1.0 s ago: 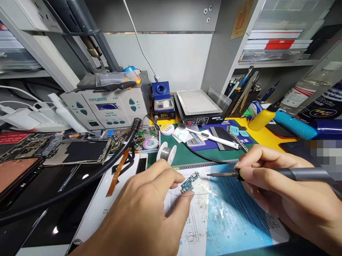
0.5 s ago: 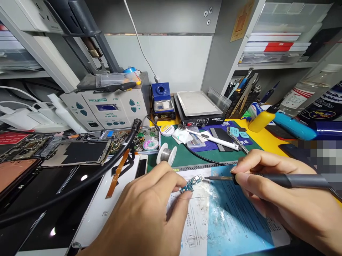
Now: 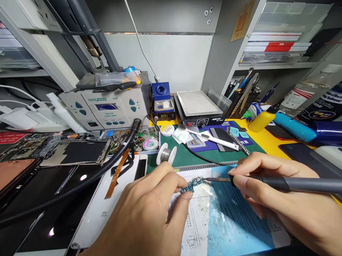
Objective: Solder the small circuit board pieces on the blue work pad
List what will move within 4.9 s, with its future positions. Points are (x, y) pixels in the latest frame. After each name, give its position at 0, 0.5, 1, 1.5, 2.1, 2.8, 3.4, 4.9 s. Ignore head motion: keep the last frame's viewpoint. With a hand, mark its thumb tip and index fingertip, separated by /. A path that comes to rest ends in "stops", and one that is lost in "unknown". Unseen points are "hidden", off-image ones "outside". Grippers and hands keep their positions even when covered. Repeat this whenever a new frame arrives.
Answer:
grey-handled soldering iron: (275, 183) (275, 184) (277, 180) (305, 161) (300, 158) (274, 183) (278, 193) (276, 181)
left hand: (179, 191)/(183, 198) (178, 190)/(184, 199) (179, 189)/(185, 199) (183, 198)/(187, 192) (186, 196)/(186, 204) (182, 181)/(179, 193) (179, 178)/(179, 193) (176, 178)/(176, 197)
right hand: (231, 175)/(236, 187) (230, 175)/(234, 178) (232, 172)/(238, 185) (243, 160)/(242, 165) (237, 160)/(235, 158) (218, 175)/(218, 173) (222, 184)/(220, 183) (215, 170)/(226, 178)

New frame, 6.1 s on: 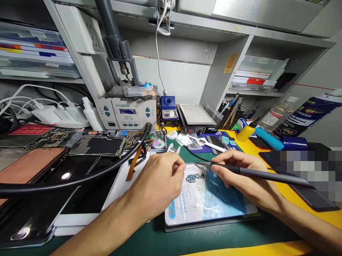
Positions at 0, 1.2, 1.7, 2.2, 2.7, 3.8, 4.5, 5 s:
grey-handled soldering iron: (246, 172) (245, 176) (254, 157) (258, 156) (259, 158) (252, 163) stops
left hand: (182, 164)/(182, 178) (183, 165)/(182, 178) (186, 166)/(183, 178) (191, 184)/(188, 184) (193, 172)/(190, 179) (183, 172)/(183, 179) stops
right hand: (212, 165)/(213, 165) (213, 170)/(213, 173) (217, 155)/(227, 166) (221, 154)/(226, 161) (225, 156)/(228, 165) (221, 163)/(226, 170) (218, 164)/(224, 173) (217, 163)/(224, 172)

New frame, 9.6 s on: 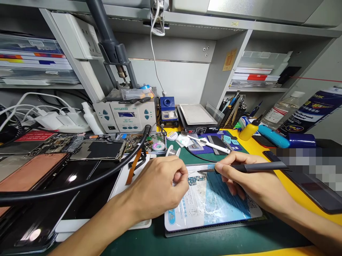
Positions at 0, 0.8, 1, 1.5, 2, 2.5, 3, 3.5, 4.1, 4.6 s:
grey-handled soldering iron: (250, 168) (249, 168) (249, 168) (251, 165) (253, 179) (260, 158) (255, 166) stops
left hand: (182, 176)/(183, 183) (181, 176)/(183, 183) (182, 176)/(184, 183) (181, 176)/(183, 183) (181, 176)/(183, 183) (182, 175)/(185, 183) (190, 186)/(191, 174) (183, 177)/(185, 185) stops
right hand: (214, 165)/(222, 175) (214, 165)/(221, 176) (213, 165)/(221, 175) (216, 163)/(220, 169) (221, 176)/(218, 177) (223, 159)/(231, 169) (216, 167)/(227, 175) (218, 164)/(228, 174) (217, 165)/(226, 173) (216, 165)/(226, 173)

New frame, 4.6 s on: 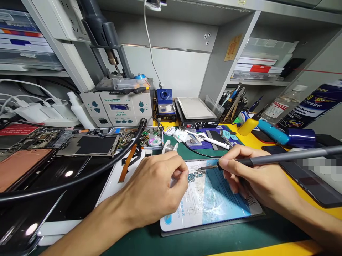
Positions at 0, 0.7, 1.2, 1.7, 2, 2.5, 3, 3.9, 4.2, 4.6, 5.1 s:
grey-handled soldering iron: (256, 161) (255, 161) (260, 159) (265, 159) (263, 158) (260, 157) (258, 157) (258, 157) (258, 157) (258, 158) (260, 156)
right hand: (217, 161)/(226, 170) (215, 162)/(225, 170) (219, 158)/(227, 168) (219, 156)/(228, 167) (219, 157)/(229, 167) (219, 156)/(225, 165) (219, 156)/(225, 165) (217, 156)/(224, 164) (217, 156)/(224, 166) (218, 157)/(223, 165) (220, 156)/(228, 165)

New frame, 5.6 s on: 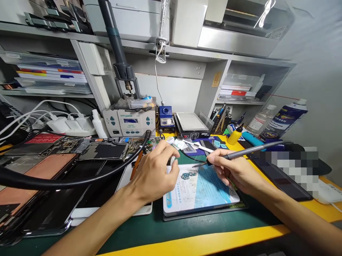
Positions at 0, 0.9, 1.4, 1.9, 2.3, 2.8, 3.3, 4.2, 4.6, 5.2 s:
grey-handled soldering iron: (236, 154) (233, 167) (232, 167) (233, 168) (233, 168) (233, 168) (233, 169) (234, 174) stops
left hand: (174, 162)/(178, 161) (185, 176)/(186, 175) (184, 177)/(185, 176) stops
right hand: (209, 156)/(214, 163) (207, 170)/(210, 172) (207, 170)/(210, 171) (208, 170)/(210, 172) (208, 171)/(210, 172) (208, 171)/(211, 173) (207, 171)/(210, 173) (210, 174)/(210, 176) stops

